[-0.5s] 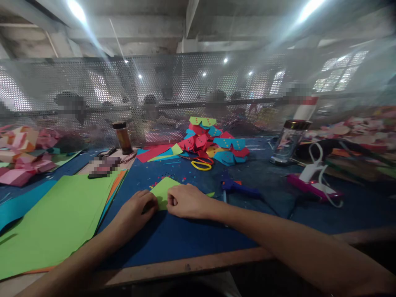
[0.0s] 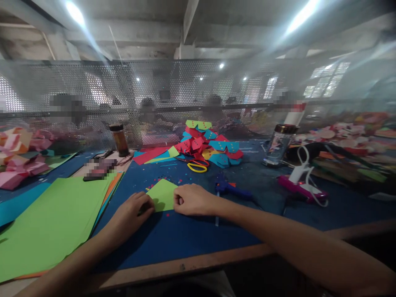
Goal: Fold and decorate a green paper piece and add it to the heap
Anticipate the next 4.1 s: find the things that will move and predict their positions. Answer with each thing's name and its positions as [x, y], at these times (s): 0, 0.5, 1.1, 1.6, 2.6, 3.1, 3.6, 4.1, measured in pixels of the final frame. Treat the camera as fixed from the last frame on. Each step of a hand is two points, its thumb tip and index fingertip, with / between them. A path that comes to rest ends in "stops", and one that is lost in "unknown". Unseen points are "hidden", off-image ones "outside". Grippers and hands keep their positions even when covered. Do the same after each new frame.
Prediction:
left hand: [152, 207]/[151, 211] [152, 207]/[151, 211] [161, 206]/[163, 209] [173, 206]/[177, 207] stops
right hand: [179, 206]/[179, 207] [184, 205]/[184, 206] [182, 206]/[184, 206] [182, 204]/[183, 204] [187, 204]/[187, 205] [196, 203]/[195, 203] [198, 202]/[198, 202] [202, 202]/[200, 200]

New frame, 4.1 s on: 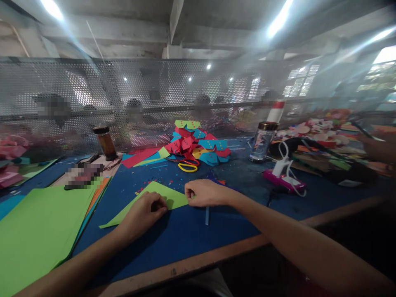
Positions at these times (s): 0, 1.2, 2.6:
right hand: [192, 201]/[191, 200] [197, 199]/[192, 199] [201, 198]/[190, 202]

